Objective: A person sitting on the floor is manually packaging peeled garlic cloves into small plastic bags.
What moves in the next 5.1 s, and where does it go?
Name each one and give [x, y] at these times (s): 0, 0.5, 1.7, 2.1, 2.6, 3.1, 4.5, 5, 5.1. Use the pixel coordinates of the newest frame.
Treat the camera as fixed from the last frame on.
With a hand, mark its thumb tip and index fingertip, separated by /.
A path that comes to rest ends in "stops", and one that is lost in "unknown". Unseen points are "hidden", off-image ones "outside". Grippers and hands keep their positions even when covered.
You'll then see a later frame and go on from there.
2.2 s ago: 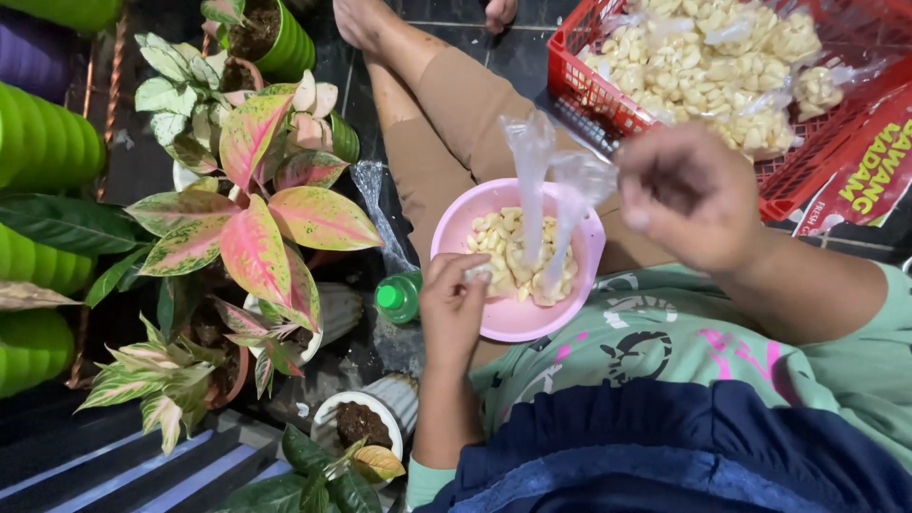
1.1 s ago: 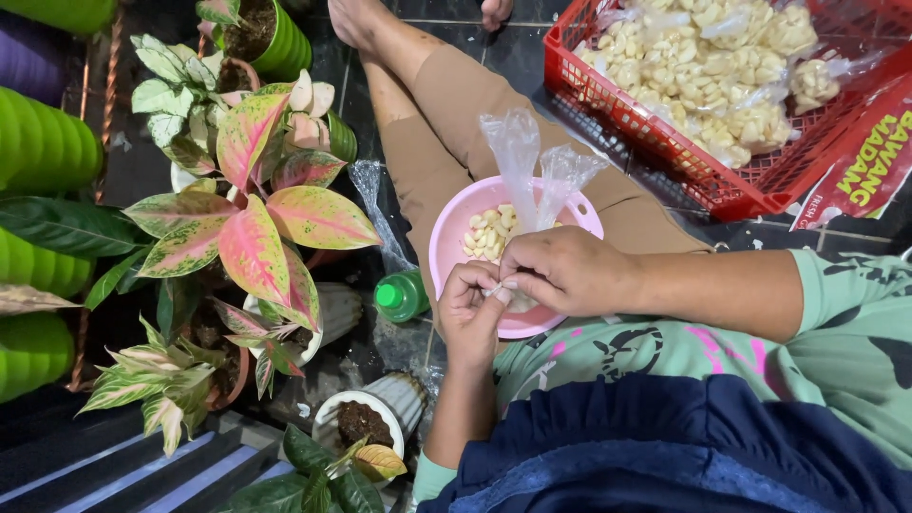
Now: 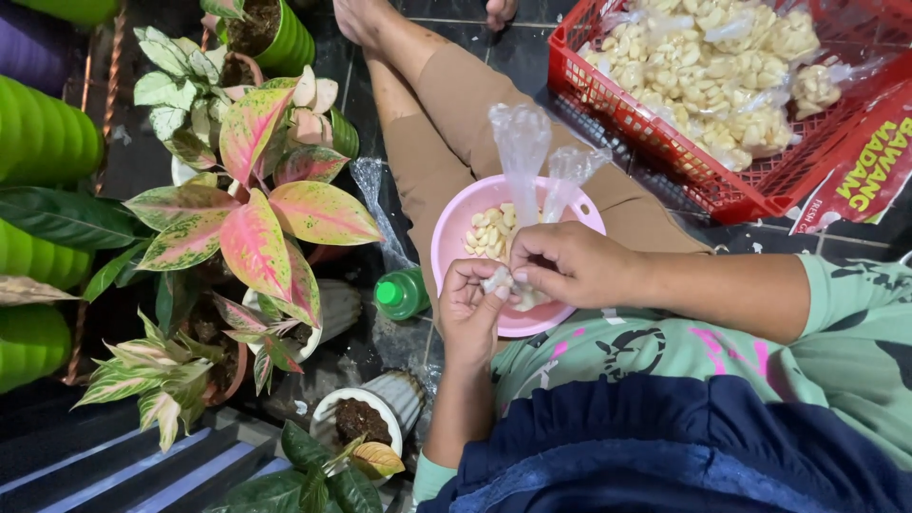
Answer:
bunch of long clear bags of garlic: [524, 249] [521, 254] [491, 263] [487, 268] [487, 264] [486, 270] [492, 249] [498, 249] [513, 249]
left hand: [505, 282]/[490, 269] [517, 290]/[491, 282] [473, 285]/[466, 269] [440, 287]/[433, 266] [461, 304]/[458, 292] [444, 299]/[424, 287] [497, 260]/[493, 245] [503, 265]/[497, 244] [530, 285]/[512, 252]
right hand: [512, 276]/[522, 274] [514, 277]/[528, 281] [545, 298]/[519, 268] [513, 286]/[503, 275] [499, 319]/[459, 280] [506, 298]/[513, 293] [548, 291]/[528, 267] [529, 253]/[528, 245] [527, 251]/[514, 220]

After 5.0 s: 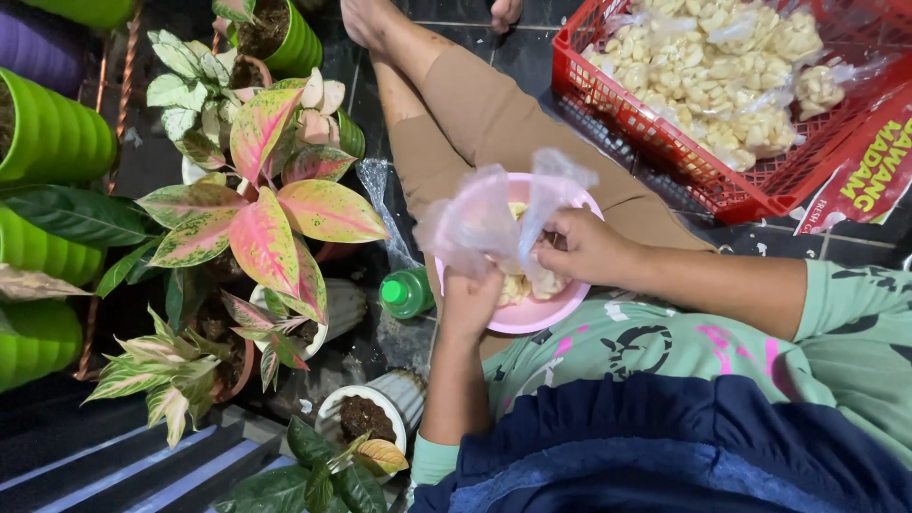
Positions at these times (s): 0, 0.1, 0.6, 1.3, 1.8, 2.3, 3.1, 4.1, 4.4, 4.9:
bunch of long clear bags of garlic: [502, 248] [516, 248] [499, 260] [489, 261] [482, 255] [437, 259] [470, 253] [491, 251] [510, 246] [503, 248]
left hand: [506, 264]/[501, 243] [533, 284]/[516, 251] [497, 241]/[484, 233] [489, 244]/[467, 222] [523, 266]/[495, 232] [424, 229]/[430, 233] [482, 243]/[475, 244] [493, 268]/[459, 211] [483, 274]/[484, 248] [471, 280]/[471, 259]
right hand: [532, 251]/[531, 244] [530, 249]/[517, 219] [529, 290]/[526, 295] [540, 254]/[548, 248] [512, 259]/[499, 255] [537, 268]/[526, 252] [561, 246]/[510, 184] [517, 285]/[477, 232] [558, 201]/[548, 185] [545, 267]/[557, 258]

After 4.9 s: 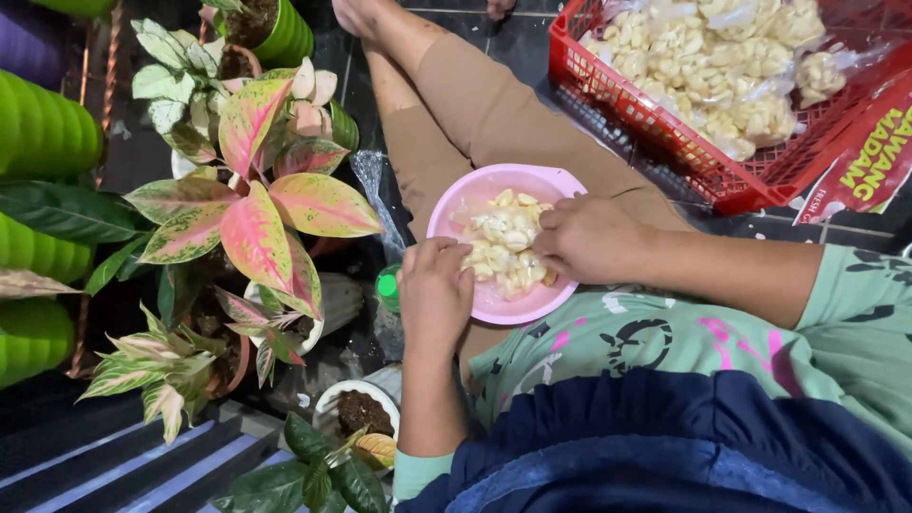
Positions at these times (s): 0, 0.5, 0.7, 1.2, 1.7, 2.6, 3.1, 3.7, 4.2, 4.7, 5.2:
bunch of long clear bags of garlic: [502, 244] [502, 244] [502, 243] [500, 243] [495, 256] [496, 264] [539, 247] [543, 249] [533, 250] [514, 264] [529, 240]
left hand: [469, 276]/[469, 255] [477, 270]/[478, 267] [482, 269]/[482, 268] [486, 269]/[487, 269] [457, 269]/[462, 266] [467, 277]/[462, 247] [479, 235]/[487, 209] [475, 234]/[481, 232] [448, 235]/[456, 238] [452, 234]/[461, 238] [447, 264]/[460, 248]
right hand: [544, 263]/[557, 252] [537, 280]/[546, 263] [543, 287]/[537, 270] [528, 285]/[533, 277] [528, 265]/[521, 257] [515, 278]/[515, 279] [608, 231]/[576, 208] [653, 245]/[633, 248] [632, 247]/[614, 252] [562, 281]/[541, 285] [585, 207]/[578, 209]

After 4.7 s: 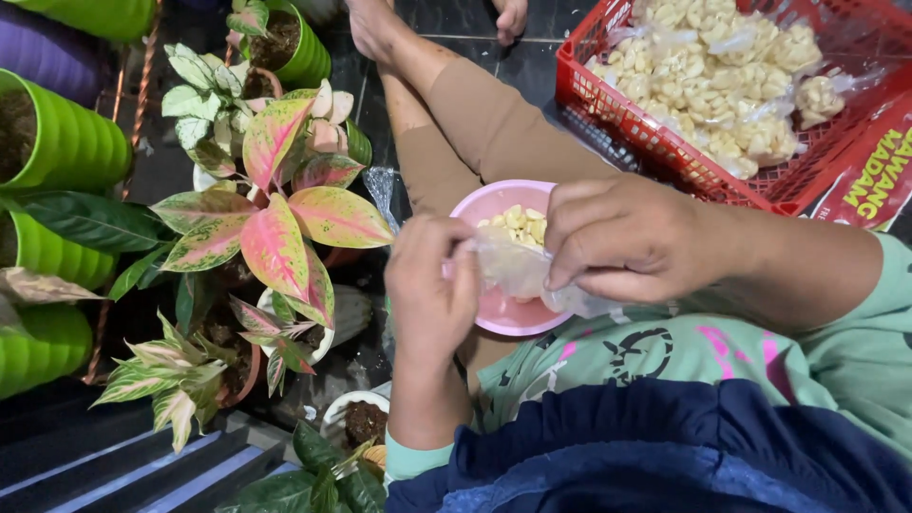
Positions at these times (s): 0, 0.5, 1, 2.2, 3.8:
bunch of long clear bags of garlic: [524, 268] [536, 248] [522, 255] [488, 234] outside
left hand: [465, 239]/[474, 244] [458, 271]/[471, 255] [466, 245]/[460, 259] [411, 255]/[408, 252] [486, 284]/[465, 251]
right hand: [570, 283]/[551, 288] [591, 217]/[585, 218] [541, 233]/[541, 242] [512, 184]/[502, 195] outside

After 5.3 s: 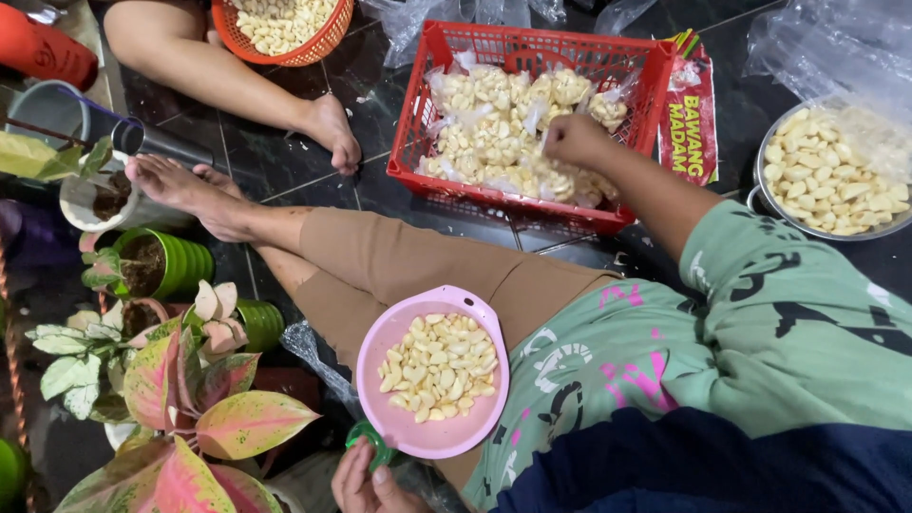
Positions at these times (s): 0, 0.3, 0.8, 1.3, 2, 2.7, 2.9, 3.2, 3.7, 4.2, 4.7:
knotted small bags of garlic: [550, 131] [551, 126] [546, 136] [430, 410] [399, 407] [432, 399] [444, 400] [444, 399] [439, 393] [417, 406] [435, 381]
knotted small bags of garlic: hidden hidden hidden hidden [581, 91] [471, 131] [493, 166] [495, 340] [492, 373] [487, 364] [504, 343]
left hand: [376, 468]/[363, 448] [390, 454]/[380, 436] [394, 459]/[386, 438] [423, 400]/[387, 381] [404, 420]/[341, 408] [410, 426]/[339, 408] [402, 418]/[386, 396] [394, 417]/[397, 397] [354, 471]/[354, 492] [367, 429]/[383, 428] [461, 423]/[480, 397]
right hand: [550, 152]/[550, 154] [551, 142]/[562, 138] [536, 156]/[549, 124] [476, 175]/[461, 155] [566, 60]/[572, 73] [460, 116]/[475, 114] [481, 139]/[491, 137] [486, 328]/[483, 322] [441, 381]/[425, 368] [448, 360]/[442, 347] [486, 345]/[461, 332]

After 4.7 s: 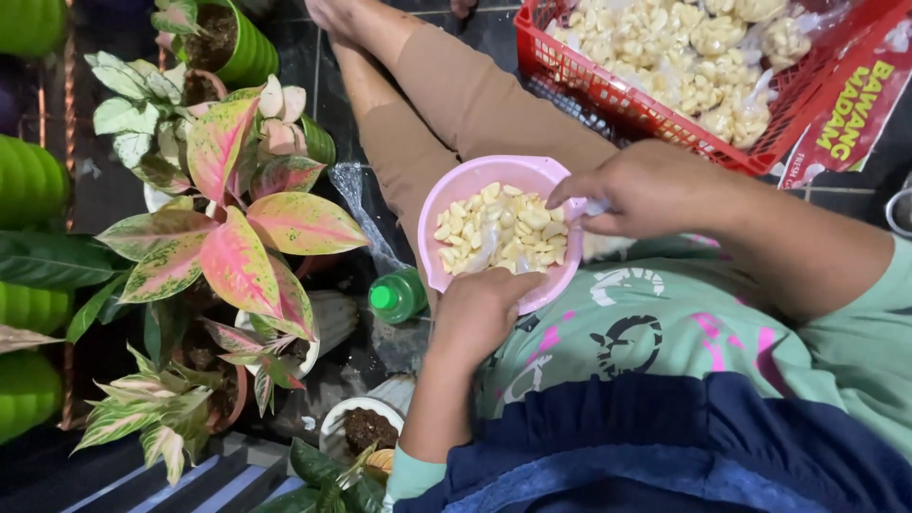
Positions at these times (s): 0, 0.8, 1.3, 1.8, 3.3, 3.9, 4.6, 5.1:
knotted small bags of garlic: [502, 251] [488, 265] [459, 282] [422, 270] [488, 238] [496, 240] [496, 242] [493, 249]
knotted small bags of garlic: [598, 232] [543, 255] [536, 257] [591, 199] [562, 235] [554, 241] [547, 238] [539, 242]
left hand: [513, 298]/[542, 281] [495, 258]/[505, 260] [428, 305]/[438, 304] [356, 278]/[379, 287] [493, 219]/[474, 213] [502, 233]/[498, 216] [495, 230]/[494, 221] [494, 228]/[475, 222]
right hand: [580, 228]/[555, 208] [533, 270]/[517, 237] [530, 275]/[512, 245] [551, 161]/[530, 126] [535, 231]/[511, 198] [522, 242]/[515, 222] [518, 223]/[518, 222] [518, 241]/[515, 216]

